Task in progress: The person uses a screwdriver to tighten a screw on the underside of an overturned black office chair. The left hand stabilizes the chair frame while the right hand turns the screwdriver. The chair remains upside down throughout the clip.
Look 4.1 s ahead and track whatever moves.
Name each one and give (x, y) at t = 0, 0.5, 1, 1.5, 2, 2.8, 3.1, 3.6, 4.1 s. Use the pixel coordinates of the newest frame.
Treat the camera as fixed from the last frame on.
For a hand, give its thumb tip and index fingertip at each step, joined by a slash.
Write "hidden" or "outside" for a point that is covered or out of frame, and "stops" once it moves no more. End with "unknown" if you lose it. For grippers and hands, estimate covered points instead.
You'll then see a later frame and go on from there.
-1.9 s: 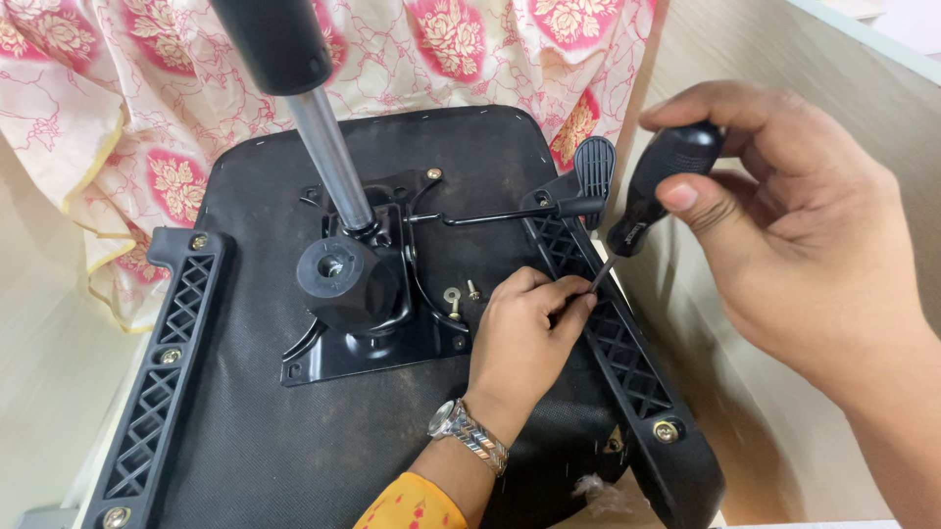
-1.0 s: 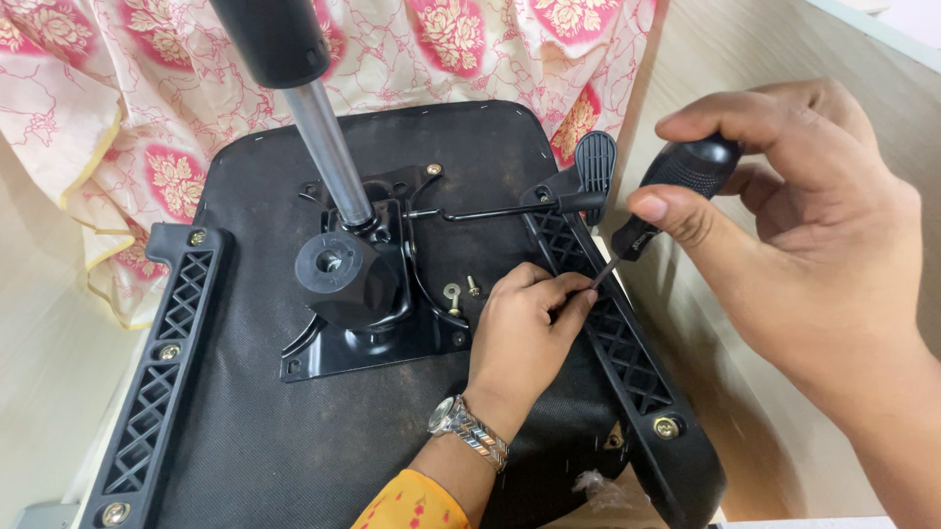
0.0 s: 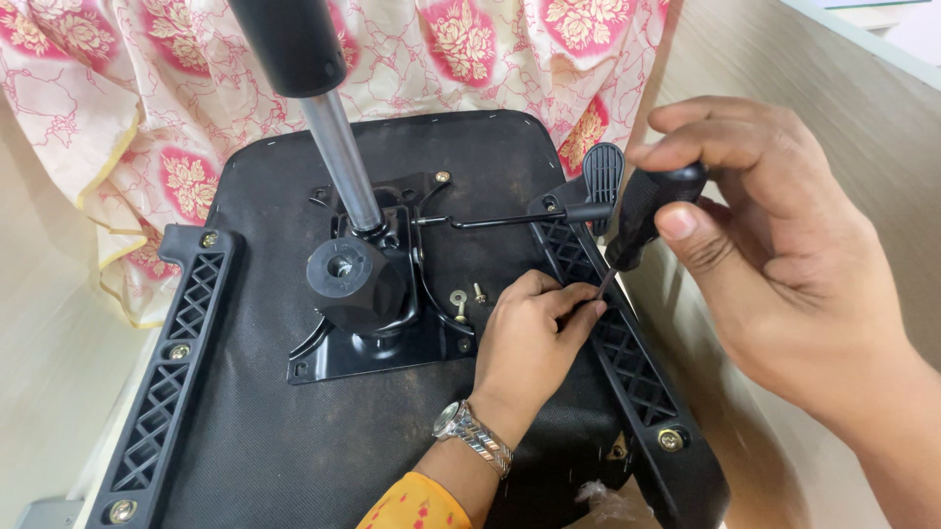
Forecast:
black-handled screwdriver: (643, 216) (637, 232) (667, 224) (659, 220) (653, 232) (662, 218) (671, 226) (659, 227) (665, 212)
right hand: (667, 218)/(666, 162) (658, 236)/(648, 191) (660, 230)/(681, 179) (663, 240)/(664, 165) (673, 237)/(661, 172) (666, 231)/(681, 138) (650, 239)/(677, 168) (654, 248)/(666, 171) (683, 209)/(692, 137)

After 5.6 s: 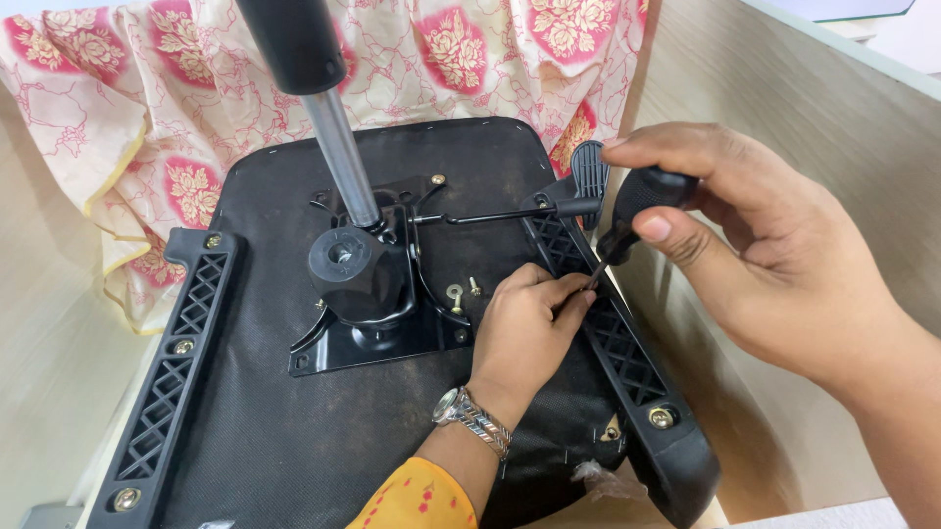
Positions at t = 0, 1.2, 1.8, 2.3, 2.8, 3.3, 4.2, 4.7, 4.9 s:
black-handled screwdriver: (635, 210) (646, 211) (627, 221) (620, 236) (645, 204) (642, 203) (646, 216) (639, 201) (643, 214)
right hand: (645, 230)/(622, 163) (654, 222)/(655, 167) (656, 238)/(626, 178) (647, 247)/(627, 189) (653, 205)/(664, 154) (654, 213)/(658, 160) (641, 224)/(650, 173) (658, 206)/(657, 139) (638, 233)/(652, 169)

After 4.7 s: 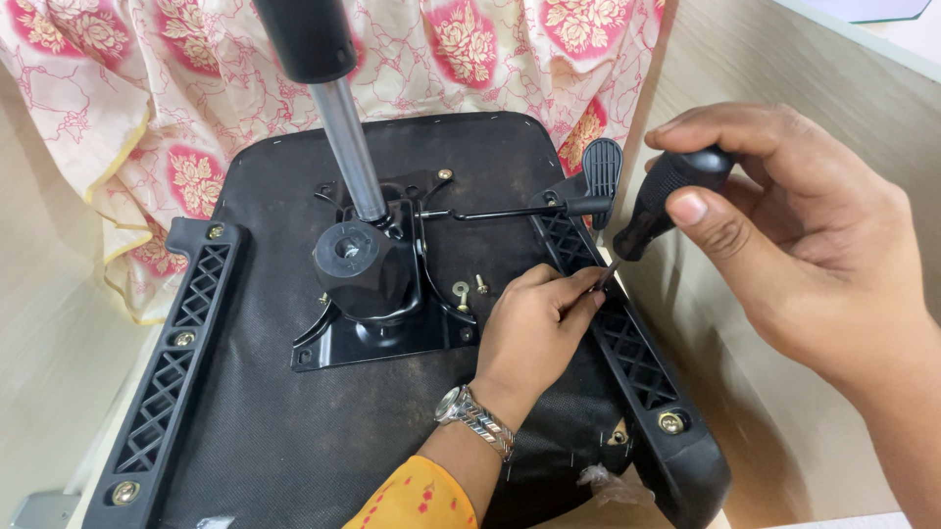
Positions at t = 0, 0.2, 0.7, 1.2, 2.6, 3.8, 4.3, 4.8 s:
black-handled screwdriver: (657, 201) (659, 215) (665, 194) (674, 191) (658, 200) (652, 196) (648, 219) (643, 219)
right hand: (677, 207)/(677, 137) (653, 234)/(670, 168) (685, 191)/(688, 127) (682, 184)/(704, 118) (684, 207)/(681, 135) (687, 199)/(669, 128) (676, 223)/(669, 181) (686, 211)/(658, 179)

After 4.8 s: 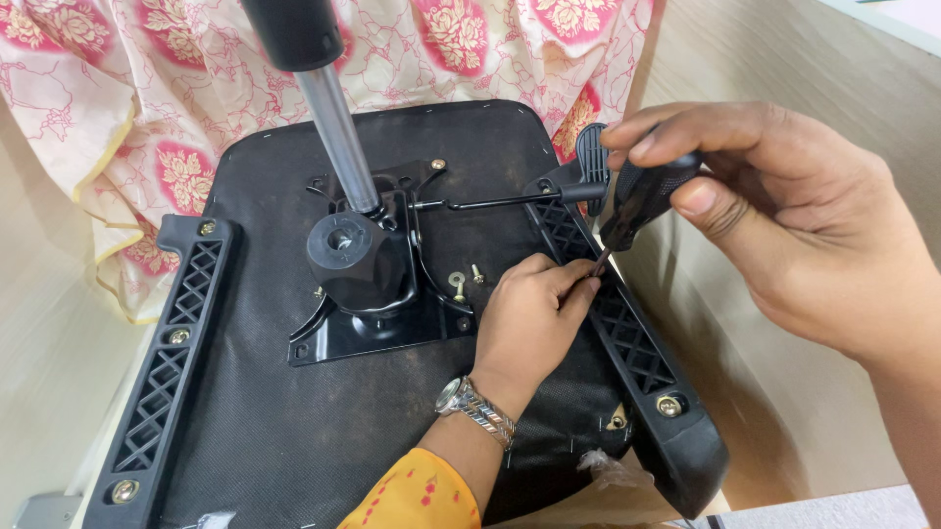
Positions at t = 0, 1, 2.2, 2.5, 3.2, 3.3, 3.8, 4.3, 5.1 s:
black-handled screwdriver: (637, 200) (658, 202) (658, 200) (647, 199) (654, 196) (647, 202) (656, 192) (660, 182) (645, 203)
right hand: (680, 190)/(652, 158) (662, 204)/(672, 160) (641, 245)/(655, 163) (664, 216)/(653, 155) (665, 212)/(664, 161) (663, 213)/(653, 169) (659, 196)/(661, 154) (667, 204)/(686, 114) (658, 230)/(653, 163)

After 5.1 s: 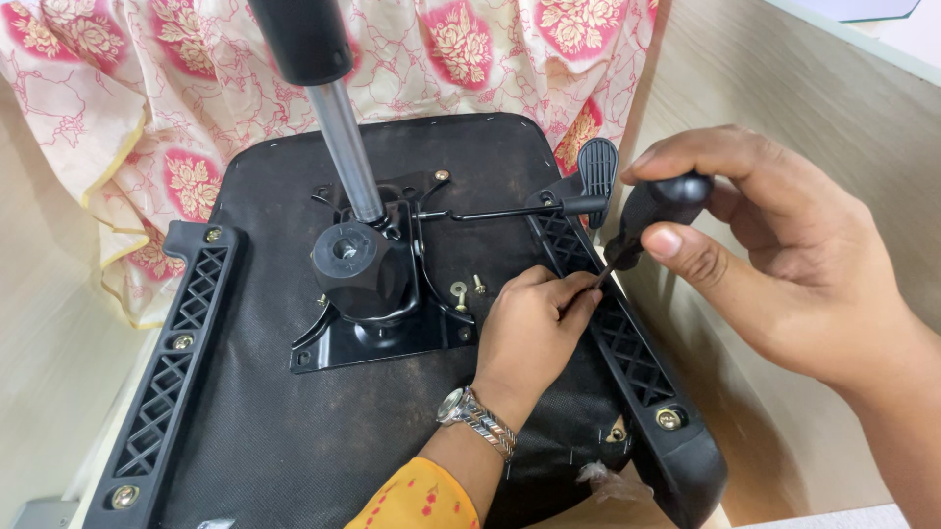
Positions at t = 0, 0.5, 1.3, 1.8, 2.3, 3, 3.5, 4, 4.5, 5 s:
black-handled screwdriver: (644, 217) (652, 221) (647, 210) (650, 216) (637, 209) (659, 199) (663, 211) (643, 216) (643, 220) (655, 216)
right hand: (657, 244)/(652, 179) (662, 234)/(663, 186) (681, 220)/(676, 160) (651, 233)/(657, 171) (668, 212)/(643, 154) (661, 222)/(683, 148) (649, 229)/(670, 164) (660, 231)/(654, 164) (662, 237)/(660, 179) (651, 230)/(669, 165)

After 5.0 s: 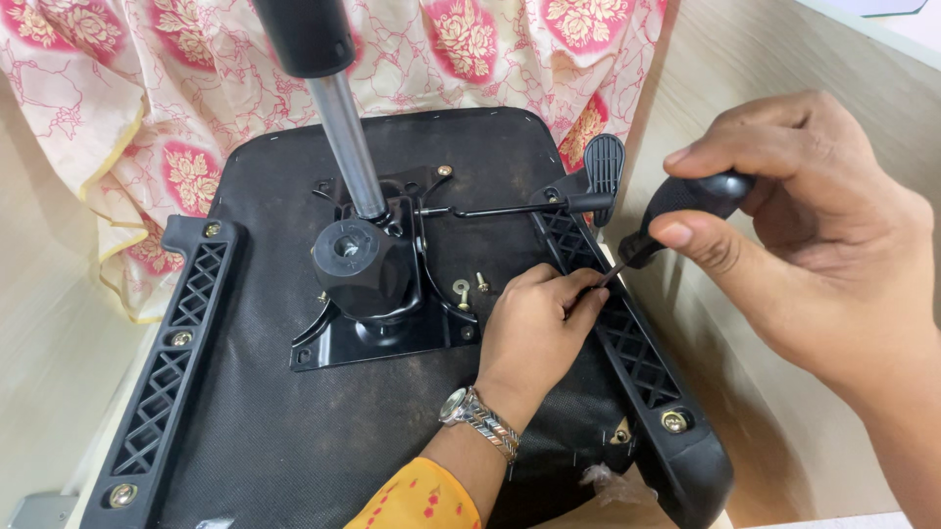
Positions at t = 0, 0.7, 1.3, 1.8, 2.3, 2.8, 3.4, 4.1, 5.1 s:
black-handled screwdriver: (668, 215) (655, 212) (653, 211) (670, 192) (662, 198) (652, 206) (652, 203) (643, 220) (669, 170)
right hand: (663, 230)/(683, 162) (692, 215)/(680, 164) (674, 212)/(677, 159) (681, 198)/(700, 122) (683, 206)/(675, 137) (659, 216)/(665, 147) (691, 215)/(677, 148) (665, 234)/(647, 165) (646, 197)/(679, 109)

